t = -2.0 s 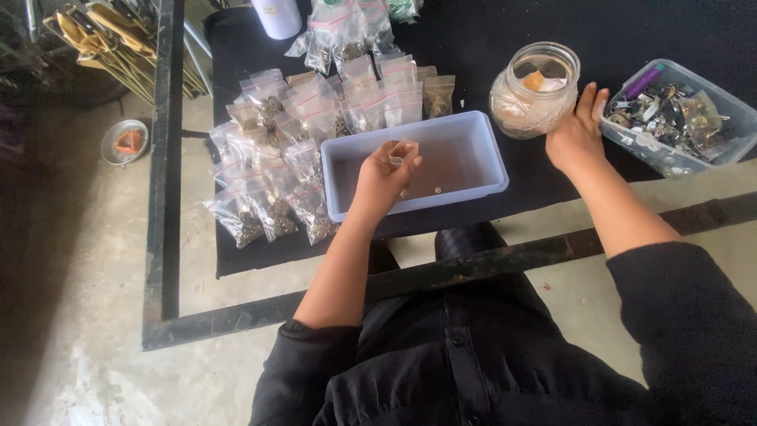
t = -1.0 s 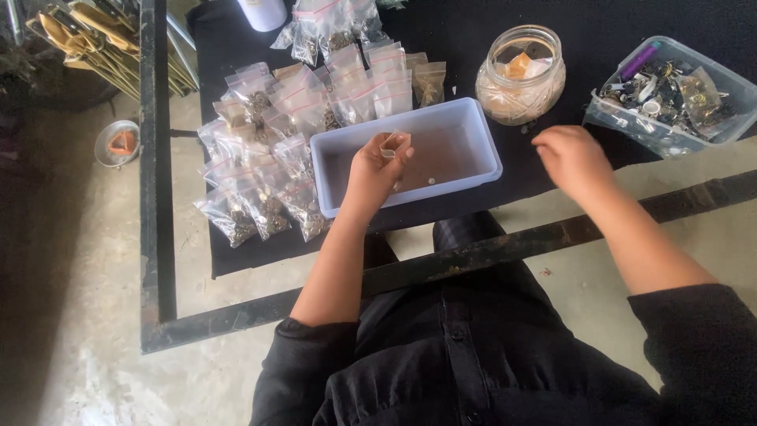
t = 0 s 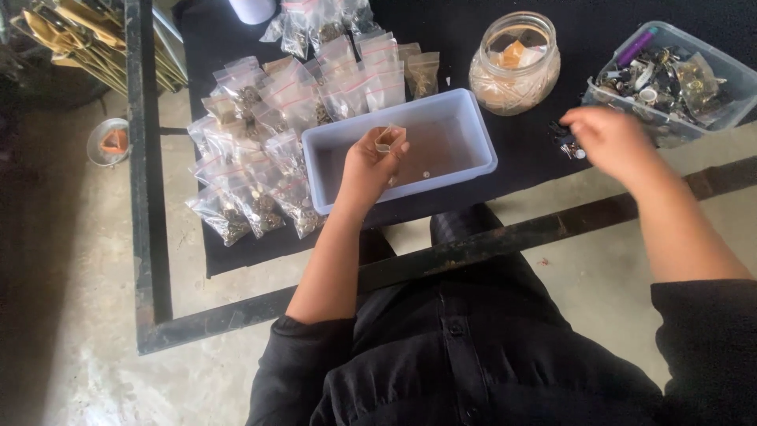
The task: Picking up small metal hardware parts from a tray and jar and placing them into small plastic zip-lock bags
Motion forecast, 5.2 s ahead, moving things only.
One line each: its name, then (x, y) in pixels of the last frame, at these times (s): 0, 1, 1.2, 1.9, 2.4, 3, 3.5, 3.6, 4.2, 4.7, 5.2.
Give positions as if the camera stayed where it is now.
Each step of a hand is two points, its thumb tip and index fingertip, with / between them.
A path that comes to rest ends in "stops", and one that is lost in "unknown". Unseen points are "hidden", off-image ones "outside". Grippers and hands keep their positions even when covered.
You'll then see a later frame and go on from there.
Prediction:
small brownish zip bag: (389, 141) (387, 140) (387, 140) (393, 149) (386, 140) (536, 128) (511, 133) stops
pinch of small metal fasteners: (565, 137) (562, 119) (574, 107) (397, 137) hidden hidden hidden hidden hidden hidden hidden
left hand: (405, 146)/(402, 138) (403, 144)/(400, 142) (403, 143)/(399, 142) (413, 152)/(398, 142) (409, 147)/(394, 135) (520, 171)/(481, 94) (564, 131)/(552, 97) (608, 101)/(571, 69) (623, 60)/(617, 60) (615, 57)/(610, 63) (628, 59)/(622, 58)
right hand: (579, 126)/(563, 118) (574, 123)/(555, 113) (577, 113)/(584, 96) (408, 130)/(389, 141) (404, 119)/(396, 116) (550, 125)/(549, 107) (569, 119)/(572, 106) (740, 84)/(738, 75) outside/(755, 79) outside/(756, 82) outside

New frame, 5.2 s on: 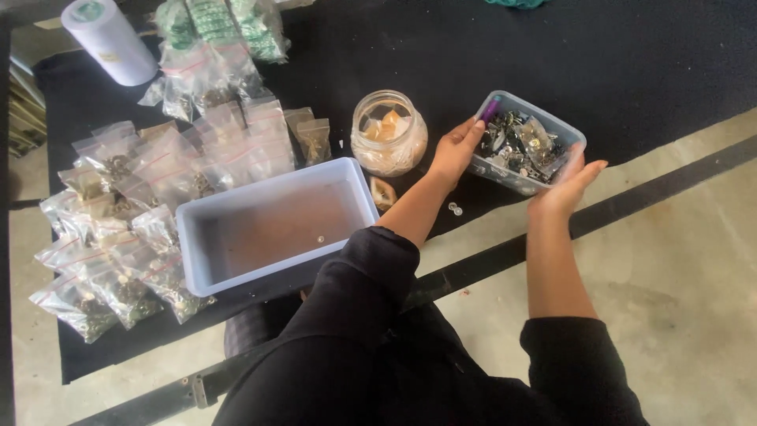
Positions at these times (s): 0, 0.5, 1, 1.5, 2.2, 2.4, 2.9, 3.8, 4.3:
clear tub of metal hardware: (524, 144) (524, 141) (543, 126) (492, 123) (263, 205) (263, 212) (279, 207) (273, 219) (271, 227)
left hand: (479, 123)/(478, 120) (477, 114)/(481, 116) (481, 99)/(498, 104) (398, 93)/(409, 74) (171, 223)/(187, 210) (178, 229)/(194, 222) (204, 229)/(202, 223) (226, 240)/(189, 213) (253, 231)/(216, 188)
right hand: (605, 160)/(577, 135) (607, 159)/(577, 133) (636, 153)/(596, 119) (608, 147)/(558, 96) (337, 163)/(323, 148) (307, 170)/(322, 163) (321, 170)/(320, 158) (491, 156)/(482, 154) (455, 193)/(452, 188)

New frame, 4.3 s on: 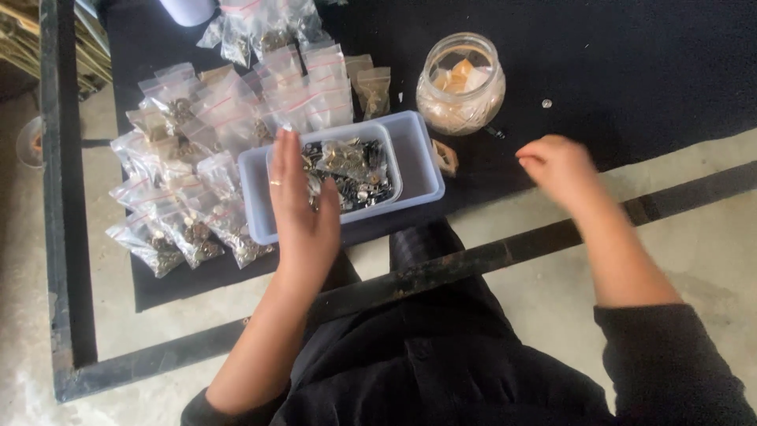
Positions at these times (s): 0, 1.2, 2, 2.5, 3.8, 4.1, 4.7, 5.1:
small brownish zip bag: (445, 157) (460, 157) (304, 181) (318, 194) (320, 204) (308, 193) (303, 188) (294, 210)
pair of silver metal buttons: hidden (567, 108) (524, 140) hidden hidden hidden hidden hidden
single silver metal button: (546, 104) (571, 91) (524, 138) hidden hidden hidden (293, 187) hidden
left hand: (323, 183)/(292, 135) (440, 140)/(446, 142) (301, 159)/(306, 154) (309, 162)/(313, 167) (353, 207)/(352, 191) (344, 198)/(346, 179) (344, 187)/(340, 173) (309, 182)/(325, 162)
right hand: (522, 159)/(519, 153) (570, 93)/(567, 91) (514, 117)/(510, 119) (345, 187)/(315, 160) (336, 180)/(332, 173) (317, 149)/(311, 142) (311, 155)/(294, 171) (291, 170)/(269, 129)

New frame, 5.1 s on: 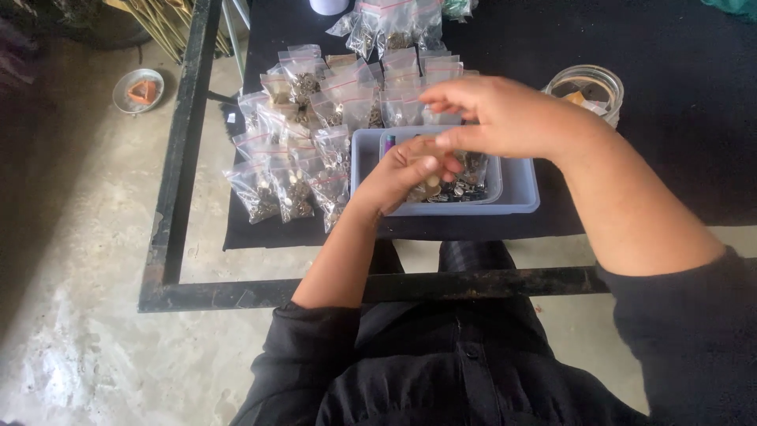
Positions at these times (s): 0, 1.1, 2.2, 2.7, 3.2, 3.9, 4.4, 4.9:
small brownish zip bag: (428, 180) (441, 135) (494, 112) stops
round clear jar: (582, 102) (582, 102) (582, 102) (569, 115) (635, 117) (652, 113) stops
small brownish zip bag: hidden hidden hidden hidden hidden (657, 73) (489, 166) (486, 196)
left hand: (438, 161)/(449, 149) (455, 165)/(451, 151) (425, 143)/(427, 122) (426, 144)/(429, 124) (428, 145)/(433, 127) (479, 166)/(485, 139) (467, 170)/(460, 172) (492, 191)/(472, 180)
right hand: (442, 143)/(426, 105) (448, 122)/(444, 117) (497, 98)/(490, 92) (576, 99)/(572, 114) (629, 113)/(626, 108) (704, 79)/(714, 84) (520, 172)/(525, 154) (512, 165)/(507, 158)

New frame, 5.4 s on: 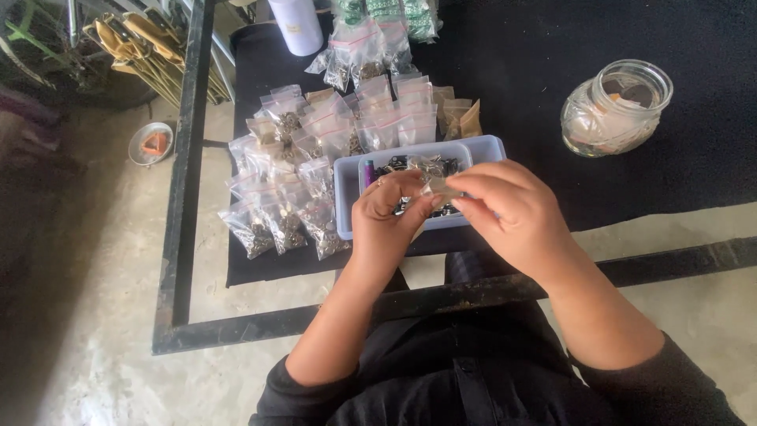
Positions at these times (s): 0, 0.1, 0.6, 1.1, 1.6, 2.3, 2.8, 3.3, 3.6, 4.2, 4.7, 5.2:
small brownish zip bag: (438, 195) (433, 197) (420, 311) (410, 271) (367, 139) (361, 145) (381, 144) (400, 151) stops
metal clasp with ring: hidden hidden hidden hidden hidden hidden (434, 175) (442, 127) (410, 136) (405, 131) (402, 140) (395, 139)
left hand: (441, 197)/(427, 195) (441, 203)/(427, 198) (442, 313)/(451, 275) (437, 291)/(436, 267) (387, 136)/(372, 120) (375, 139)/(353, 120) (397, 148)/(375, 120) (417, 163)/(396, 125) (418, 163)/(403, 130) stops
right hand: (457, 193)/(446, 179) (453, 198)/(444, 187) (452, 307)/(429, 302) (440, 281)/(422, 272) (413, 216)/(396, 191) (425, 210)/(414, 196) (433, 188)/(424, 174) (445, 137)/(435, 129) (414, 138)/(402, 129) (409, 135)/(402, 125) (409, 135)/(397, 139) (408, 136)/(396, 139)

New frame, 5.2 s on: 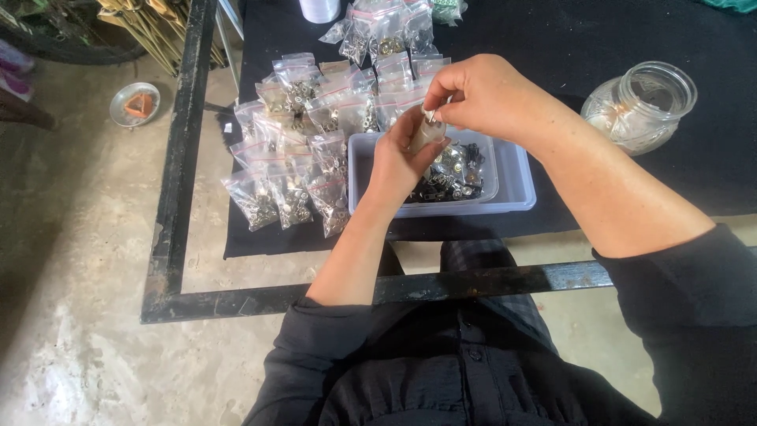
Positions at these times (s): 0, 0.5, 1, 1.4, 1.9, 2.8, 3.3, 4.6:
small brownish zip bag: (427, 134) (430, 134) (413, 130) (382, 119) (384, 121) (427, 134) (424, 136) (407, 136)
dark metal zipper pull: hidden hidden hidden hidden (451, 167) (442, 101) (426, 122) hidden
left hand: (445, 143)/(431, 108) (445, 143)/(431, 111) (430, 126)/(424, 106) (399, 111)/(386, 93) (400, 112)/(386, 96) (443, 143)/(433, 117) (444, 141)/(433, 116) (426, 132)/(420, 110)
right hand: (444, 115)/(429, 116) (431, 106)/(428, 105) (443, 104)/(440, 110) (434, 201)/(418, 181) (450, 175)/(439, 169) (439, 116)/(428, 100) (440, 117)/(429, 116) (447, 109)/(440, 104)

